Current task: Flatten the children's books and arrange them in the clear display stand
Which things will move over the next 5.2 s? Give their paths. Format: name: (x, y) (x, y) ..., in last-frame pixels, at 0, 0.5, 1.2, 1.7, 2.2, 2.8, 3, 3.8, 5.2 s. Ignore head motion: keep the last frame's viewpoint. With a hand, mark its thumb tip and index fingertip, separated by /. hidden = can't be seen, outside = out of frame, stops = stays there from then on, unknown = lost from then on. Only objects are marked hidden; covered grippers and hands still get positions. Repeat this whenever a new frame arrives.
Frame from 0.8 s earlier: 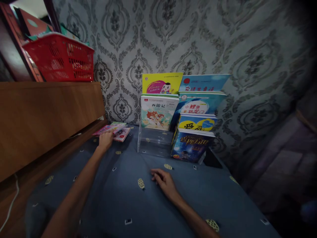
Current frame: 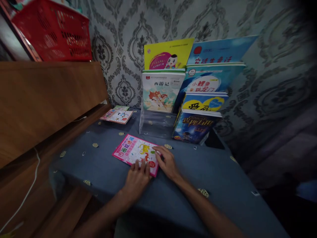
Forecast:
pink children's puzzle book: (137, 153) (144, 158) (147, 158) (147, 158) (146, 158) (154, 164) (161, 167) stops
left hand: (148, 175)/(148, 164) (141, 155)/(144, 149) (135, 147)/(137, 143) (135, 147)/(137, 143) (125, 148)/(128, 146) (135, 160)/(137, 160) (145, 161)/(147, 156) (146, 162)/(148, 156) (143, 147)/(147, 143)
right hand: (156, 152)/(150, 148) (154, 158)/(148, 152) (143, 152)/(143, 143) (154, 159)/(157, 148) (152, 172)/(151, 157) (161, 192)/(163, 175) (168, 198)/(167, 187) (146, 150)/(145, 143) (147, 166)/(141, 159)

